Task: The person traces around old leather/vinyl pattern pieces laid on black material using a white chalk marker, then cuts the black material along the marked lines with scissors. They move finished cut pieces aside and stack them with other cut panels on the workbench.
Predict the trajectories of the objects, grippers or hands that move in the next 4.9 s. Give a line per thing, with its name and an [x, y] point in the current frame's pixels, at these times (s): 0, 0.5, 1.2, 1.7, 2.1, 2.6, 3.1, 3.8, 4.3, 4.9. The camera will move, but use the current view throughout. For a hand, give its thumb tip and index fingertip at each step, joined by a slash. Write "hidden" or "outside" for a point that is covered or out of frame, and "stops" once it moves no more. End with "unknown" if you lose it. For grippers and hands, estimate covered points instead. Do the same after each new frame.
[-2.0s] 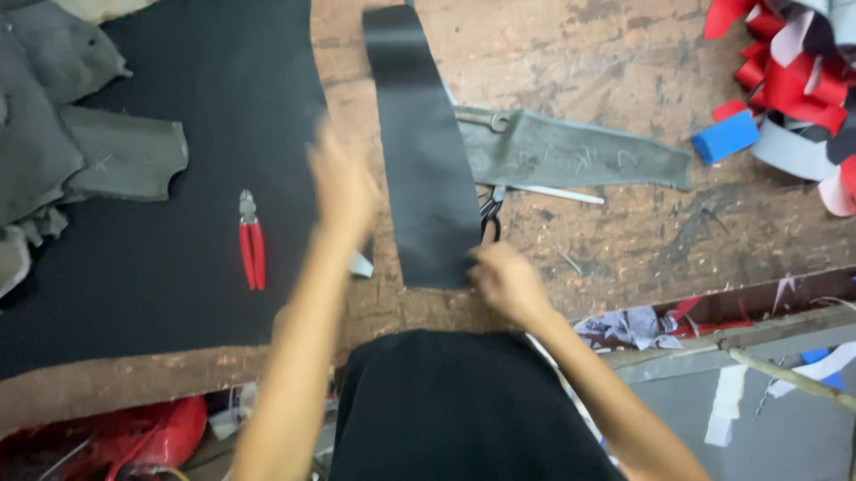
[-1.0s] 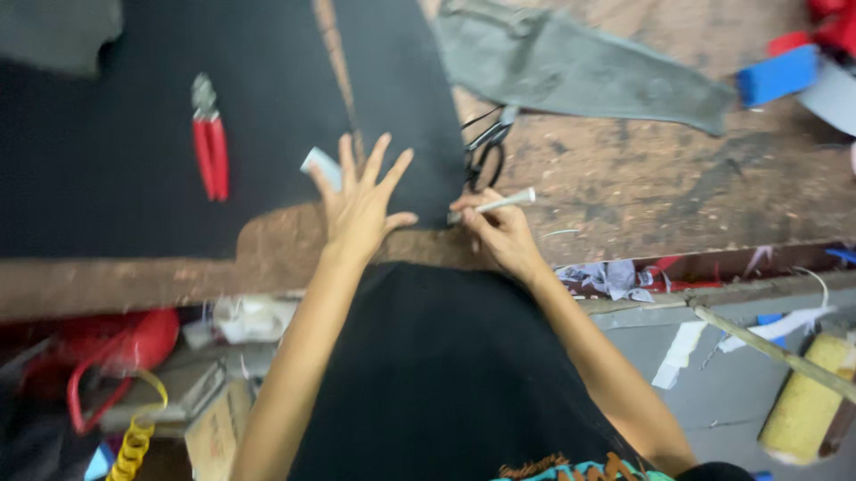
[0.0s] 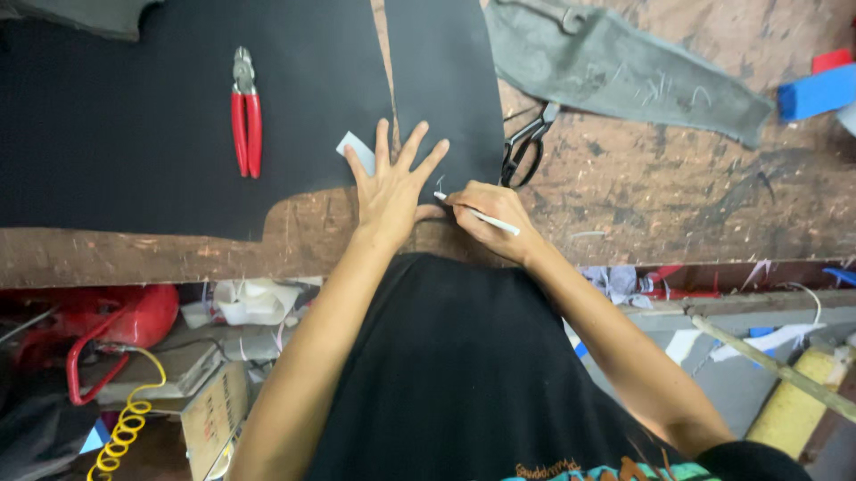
black cut vinyl panel: [447, 87] [446, 92] [447, 98] [450, 98] [445, 94] [444, 98] [417, 99] [432, 162] outside outside
white chalk marker: [480, 215] [497, 210] [492, 235] [530, 241] [494, 226] [550, 234] [584, 225] [608, 97] outside outside
open-ended metal wrench: [548, 11] [548, 11] [548, 11] [548, 11] [548, 11] [548, 11] [548, 11] [548, 11] outside outside
left hand: [438, 214]/[445, 140] [439, 218]/[445, 143] [439, 221]/[446, 144] [442, 222]/[446, 144] [441, 222]/[446, 144] [442, 223]/[447, 146] [419, 116]/[405, 20] [440, 106]/[431, 41] [431, 128]/[431, 95] [422, 143]/[427, 115]
right hand: [462, 204]/[454, 197] [477, 200]/[470, 190] [472, 221]/[467, 212] [502, 227]/[497, 218] [473, 214]/[468, 204] [523, 220]/[518, 212] [555, 227]/[542, 201] [544, 111]/[547, 96] outside outside

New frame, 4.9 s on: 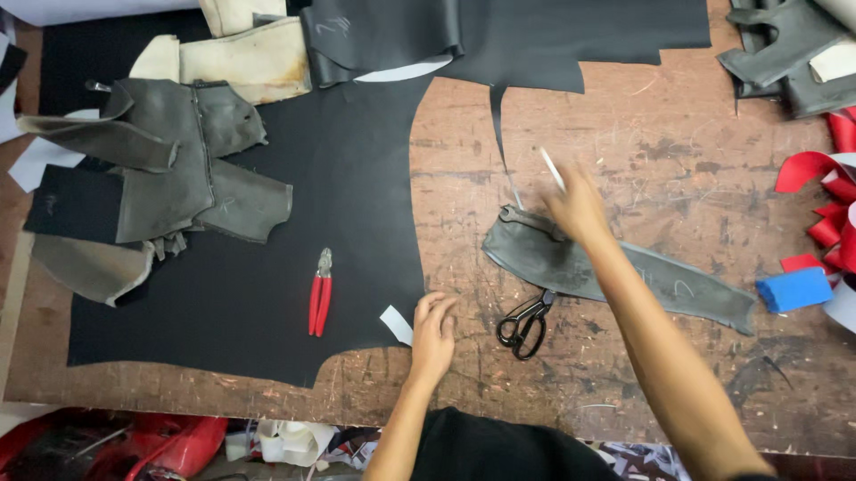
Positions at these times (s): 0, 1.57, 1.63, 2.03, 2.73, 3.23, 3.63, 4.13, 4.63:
white chalk marker: [554, 171] hidden hidden hidden [261, 295] [265, 288] [245, 294] [291, 311] [298, 322]
gray tapered pattern piece with chalk letters: [613, 274] [359, 228] [344, 226] [268, 257] [182, 297] [184, 300] [219, 329] [262, 315] [251, 311]
open-ended metal wrench: [534, 222] hidden hidden hidden [570, 219] stops
left hand: [450, 319]/[454, 299] [328, 307]/[328, 284] [298, 307]/[294, 284] [205, 325]/[169, 280] [138, 323]/[101, 292] [140, 318]/[123, 268] [139, 336]/[143, 278] [191, 320]/[187, 297] [191, 310]/[171, 281]

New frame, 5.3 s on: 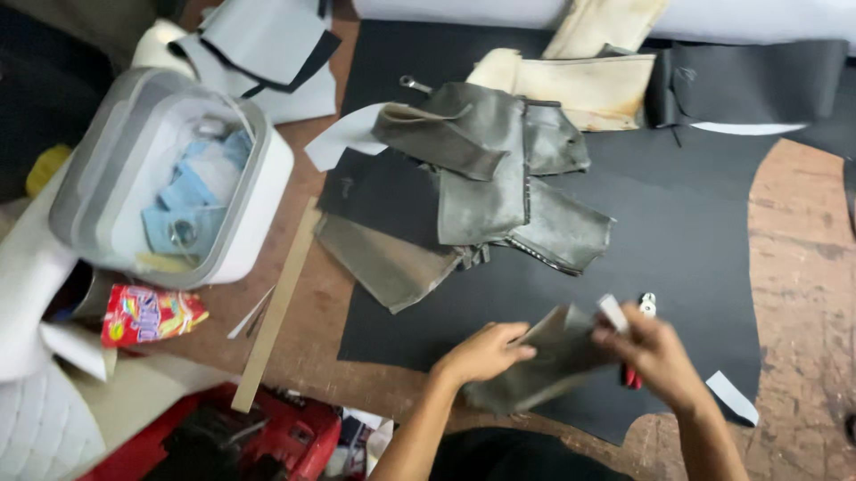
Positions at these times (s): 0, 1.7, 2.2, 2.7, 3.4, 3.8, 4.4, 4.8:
white chalk marker: [615, 318] outside outside [742, 387] [854, 423] [809, 321] [730, 330] [718, 365]
gray tapered pattern piece with chalk letters: [546, 361] outside outside hidden hidden hidden hidden hidden
red-handled pliers: [639, 341] [639, 341] [660, 326] [679, 302] [797, 294] stops
brownish-gray wedge pattern piece: [385, 263] [385, 263] [385, 263] [385, 263] [385, 263] [385, 263] [385, 263] [407, 214]
left hand: [534, 358]/[534, 339] [606, 288]/[593, 270] [677, 327]/[653, 305] [694, 320]/[680, 285] [760, 313]/[762, 288] [657, 414]/[647, 388] [455, 294]/[416, 270] [480, 264]/[457, 227]
right hand: [604, 337]/[598, 329] outside outside [737, 398]/[740, 368] [842, 425]/[833, 414] [777, 319]/[813, 306] [721, 338]/[724, 336] [686, 361]/[725, 351]

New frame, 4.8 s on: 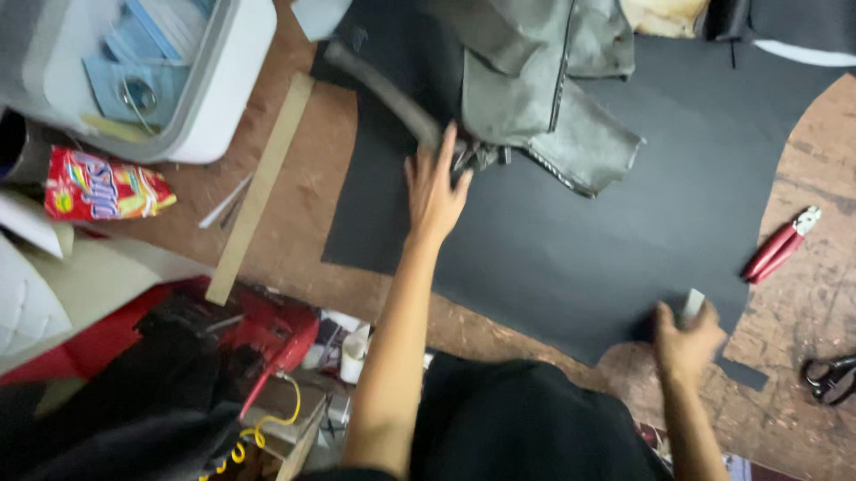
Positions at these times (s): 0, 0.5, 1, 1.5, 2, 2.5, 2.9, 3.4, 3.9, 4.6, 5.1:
white chalk marker: [691, 307] [749, 337] [753, 353] [747, 359] [749, 385] [716, 335] [627, 327] [623, 324] [621, 324] [625, 344] [692, 349]
large black vinyl sheet: [575, 214] [547, 221] [540, 224] [533, 225] [530, 251] [519, 241] [521, 194] stops
long gray curved pattern piece: [484, 32] [484, 32] [484, 32] [484, 32] [484, 32] [484, 32] [484, 32] [484, 32] [505, 39] [584, 280] [661, 287]
brownish-gray wedge pattern piece: [391, 100] [463, 171] [463, 171] [463, 171] [463, 171] [410, 178] [395, 178] [421, 140] [420, 156] stops
large gray seamed pattern piece: [515, 80] [515, 80] [515, 80] [515, 80] [515, 80] [515, 80] [515, 80] [548, 79] [549, 88] stops
left hand: [469, 176]/[448, 128] [339, 239]/[326, 230] [336, 221]/[326, 227] [326, 236]/[318, 238] [327, 263]/[314, 269] [452, 213]/[434, 169] [437, 192]/[438, 177] [539, 179]/[518, 136] [454, 15]/outside [594, 265]/[595, 246] [513, 302]/[504, 296]
right hand: [662, 300]/[702, 295] [717, 324]/[735, 328] [722, 336]/[725, 342] [717, 349]/[719, 353] [717, 375]/[722, 385] [698, 341]/[708, 335] [622, 324]/[639, 305] [621, 323]/[638, 305] [618, 324]/[636, 304] [622, 269]/[608, 259] [750, 289]/[748, 286]

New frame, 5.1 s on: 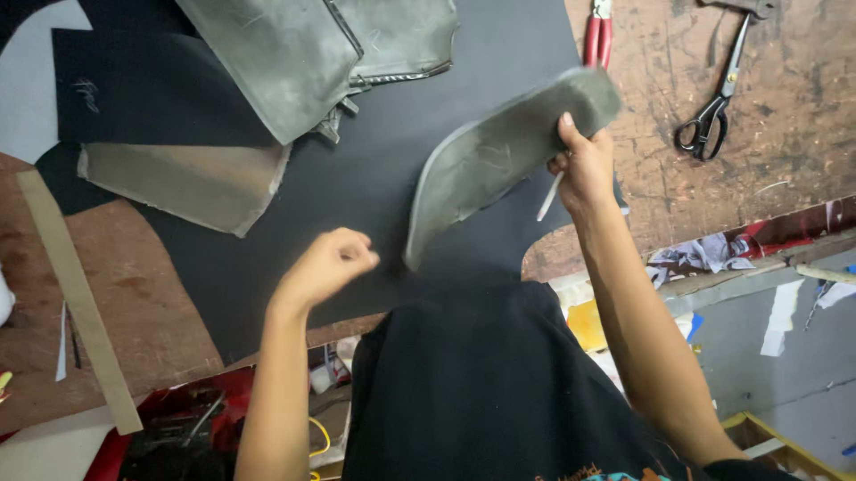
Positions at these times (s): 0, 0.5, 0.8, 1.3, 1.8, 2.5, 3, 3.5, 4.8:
white chalk marker: [551, 194] [552, 219] [565, 215] [573, 205] [660, 102] outside outside [592, 149] [589, 152]
long gray curved pattern piece: [502, 154] [501, 182] [468, 210] [475, 197] [586, 149] outside outside hidden outside
left hand: [376, 257]/[369, 255] [377, 222]/[353, 194] [331, 262]/[305, 231] [416, 215]/[407, 173] [482, 195]/[485, 134] [495, 97]/[488, 71] [503, 91]/[494, 63] outside outside
right hand: [561, 109]/[562, 106] [550, 149]/[557, 149] [555, 169]/[571, 171] [575, 158]/[580, 164] [483, 235]/[491, 193] outside outside [562, 151]/[555, 131] [558, 154]/[559, 129]

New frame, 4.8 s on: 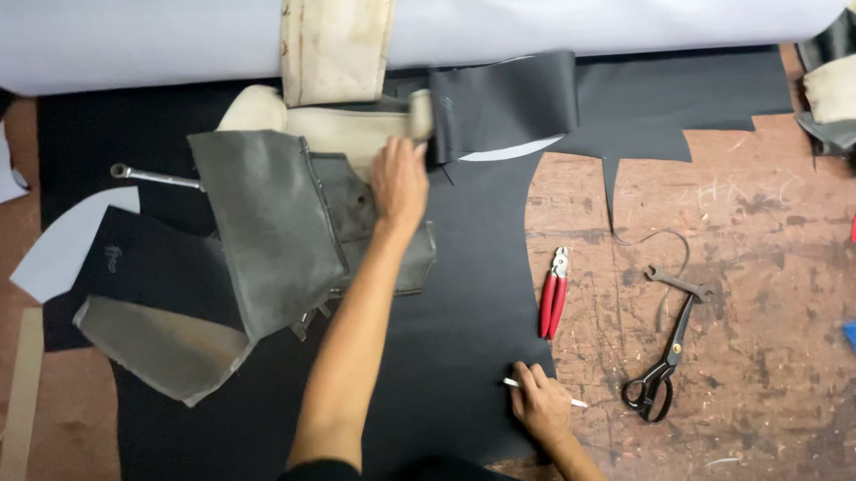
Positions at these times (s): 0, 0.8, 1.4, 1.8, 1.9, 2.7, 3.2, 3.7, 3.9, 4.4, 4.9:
white chalk marker: [543, 393] [566, 366] [558, 389] [560, 434] [574, 455] [647, 447] [465, 441] [441, 432] [445, 435] [451, 435] [457, 436]
notched gray pattern piece with cream backing: [341, 130] [412, 355] [424, 398] [424, 398] [424, 398] [417, 400] [328, 438] [312, 442] stops
left hand: [427, 142]/[416, 140] [354, 420]/[349, 410] [413, 428]/[382, 384] [466, 436]/[447, 388] [485, 441]/[473, 391] [455, 436]/[429, 393] [361, 470]/[331, 425] outside/[261, 429] outside/[259, 437] outside/[229, 438] [242, 479]/[217, 429]
right hand: [515, 383]/[518, 362] [548, 351]/[545, 344] [538, 392]/[553, 353] [549, 449]/[557, 404] [552, 462]/[563, 420] [623, 452]/[619, 434] [455, 456]/[455, 410] [423, 464]/[433, 400] [420, 463]/[434, 401] [425, 475]/[435, 408] [432, 465]/[453, 405]

